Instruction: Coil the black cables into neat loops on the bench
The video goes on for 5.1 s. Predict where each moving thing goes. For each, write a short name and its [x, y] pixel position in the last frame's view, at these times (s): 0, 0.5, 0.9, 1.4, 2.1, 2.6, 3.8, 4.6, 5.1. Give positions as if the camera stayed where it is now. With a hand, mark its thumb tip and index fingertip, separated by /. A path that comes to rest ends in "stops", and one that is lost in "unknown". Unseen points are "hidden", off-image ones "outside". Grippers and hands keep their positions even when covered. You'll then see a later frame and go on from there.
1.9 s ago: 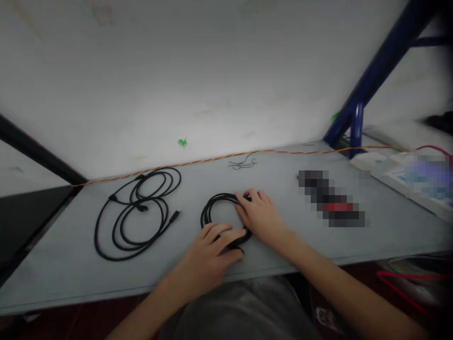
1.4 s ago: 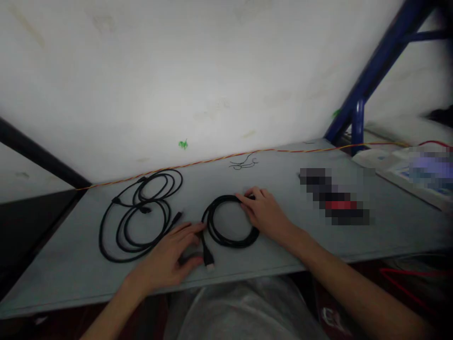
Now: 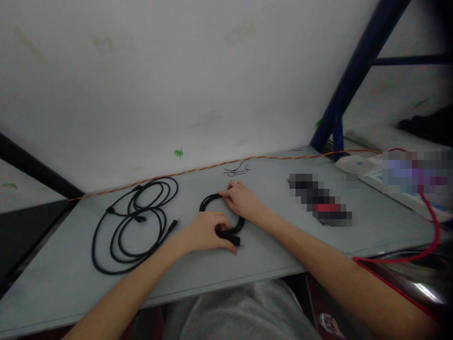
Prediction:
black HDMI cable, tightly coiled: [222, 215] [225, 212] [226, 211] [225, 212] [223, 213] [222, 217] [226, 222] stops
thin black twist tie: hidden hidden [236, 176] [235, 177] [224, 185] [222, 193] [216, 196] [218, 197] [224, 198]
left hand: [239, 255]/[230, 235] [244, 244]/[226, 196] [241, 241]/[227, 193] [240, 248]/[225, 193] [227, 214]/[223, 196] [214, 202]/[219, 198] [215, 202]/[217, 189] [217, 202]/[220, 194] [218, 205]/[228, 201]
right hand: [226, 197]/[218, 194] [224, 196]/[216, 183] [234, 178]/[230, 174] [236, 178]/[232, 178] [230, 187]/[219, 185] [236, 190]/[227, 189] [221, 191]/[214, 179] [223, 190]/[219, 181] [225, 194]/[220, 185]

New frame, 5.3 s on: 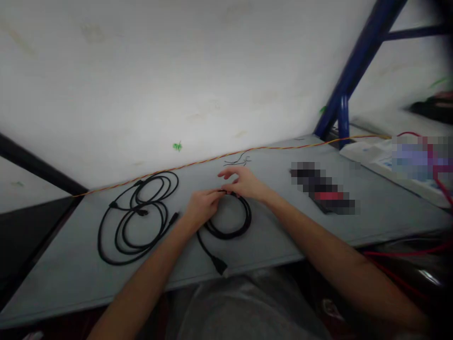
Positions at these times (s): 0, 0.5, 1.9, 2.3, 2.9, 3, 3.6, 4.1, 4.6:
left hand: [218, 197]/[227, 195] [219, 199]/[227, 198] [222, 198]/[226, 195] [222, 199]/[227, 200] [227, 201]/[228, 199] [226, 199]/[227, 198] [224, 193]/[224, 195] stops
right hand: [223, 188]/[218, 177] [232, 191]/[219, 179] [231, 185]/[232, 189] [230, 191]/[236, 195] [226, 186]/[219, 185] [226, 186]/[219, 184] [227, 189]/[222, 184] [228, 191]/[215, 179] [229, 195]/[211, 183]

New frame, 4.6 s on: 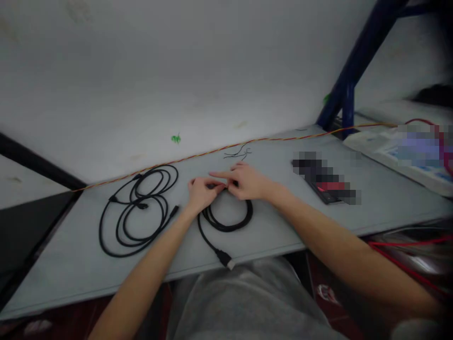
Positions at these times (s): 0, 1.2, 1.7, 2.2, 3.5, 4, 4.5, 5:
black HDMI cable, tightly coiled: [228, 208] [230, 209] [213, 198] [219, 196] [216, 190] [215, 190] [216, 184] [214, 179]
thin black twist tie: hidden hidden hidden [244, 157] [244, 157] [242, 159] [235, 168] [227, 182]
left hand: [223, 185]/[223, 186] [222, 185]/[220, 181] [209, 177]/[208, 177] [208, 179]/[212, 179] [231, 209]/[231, 210] [228, 208]/[225, 209] [223, 197]/[223, 199] [216, 188]/[216, 187]
right hand: [229, 187]/[211, 175] [226, 190]/[227, 188] [213, 204]/[217, 197] [240, 218]/[237, 218] [240, 194]/[228, 190] [241, 163]/[241, 162] [235, 162]/[236, 160] [230, 181]/[230, 177]

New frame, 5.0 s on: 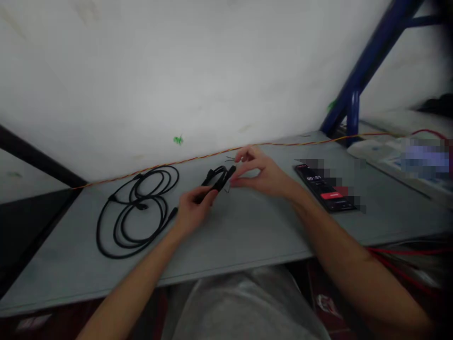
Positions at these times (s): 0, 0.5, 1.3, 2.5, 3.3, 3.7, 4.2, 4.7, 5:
black HDMI cable, tightly coiled: [215, 182] [216, 191] [223, 193] stops
thin black twist tie: [229, 186] [242, 205] [237, 204] [238, 208] [235, 207] [232, 200] [234, 201] [235, 205] [237, 208]
left hand: [217, 192]/[217, 191] [229, 206]/[230, 197] [235, 214]/[238, 208] [235, 214]/[238, 210] [234, 214]/[237, 211] [230, 200]/[233, 198] [232, 201]/[233, 204] [236, 207]/[235, 211] [237, 217]/[238, 219]
right hand: [231, 185]/[232, 182] [248, 209]/[245, 210] [249, 212]/[245, 214] [244, 210]/[241, 208] [245, 214]/[235, 208] [247, 214]/[236, 208] [247, 213]/[236, 206] [245, 210]/[237, 208] [245, 210]/[236, 207]

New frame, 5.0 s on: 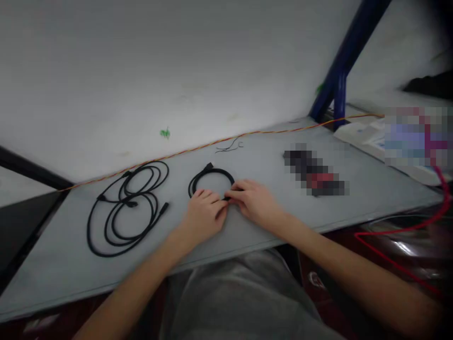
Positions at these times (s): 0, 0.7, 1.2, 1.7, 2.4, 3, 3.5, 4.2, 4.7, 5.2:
black HDMI cable, tightly coiled: [212, 185] [212, 185] [211, 184] [211, 184] [213, 185] [212, 185] [223, 180] [248, 161] stops
left hand: [226, 207]/[228, 209] [227, 197]/[227, 201] [228, 201]/[227, 198] [228, 202]/[230, 199] [228, 202]/[230, 203] [200, 204]/[202, 191] [219, 198]/[215, 191] [257, 181]/[246, 174] [99, 212]/[95, 212] [96, 227]/[95, 223]
right hand: [235, 199]/[226, 198] [233, 198]/[225, 197] [240, 199]/[224, 198] [237, 197]/[225, 197] [227, 195]/[224, 189] [226, 194]/[222, 189] [259, 168]/[254, 163] [251, 185]/[245, 182] [187, 177]/[188, 181] [162, 226]/[159, 224]

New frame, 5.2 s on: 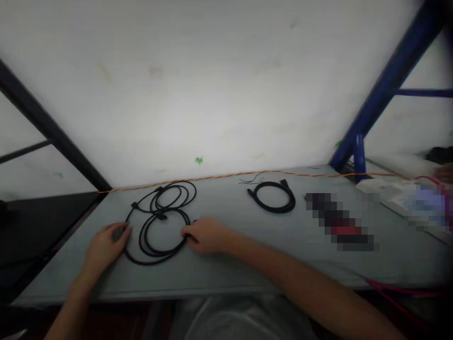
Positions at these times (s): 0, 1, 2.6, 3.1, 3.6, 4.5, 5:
black cable, wide loose loops: [159, 234] [216, 221] [216, 237] [220, 241] [229, 231] [225, 239] [225, 240]
left hand: [130, 229]/[128, 226] [172, 205]/[173, 205] [158, 216]/[157, 209] [171, 225]/[167, 213] [213, 194]/[215, 190] [222, 214]/[234, 213] [222, 214]/[234, 214]
right hand: [190, 241]/[186, 239] [242, 208]/[236, 201] [236, 214]/[225, 206] [237, 214]/[230, 208] [244, 211]/[239, 208] [240, 207]/[243, 210] [242, 206]/[245, 209]

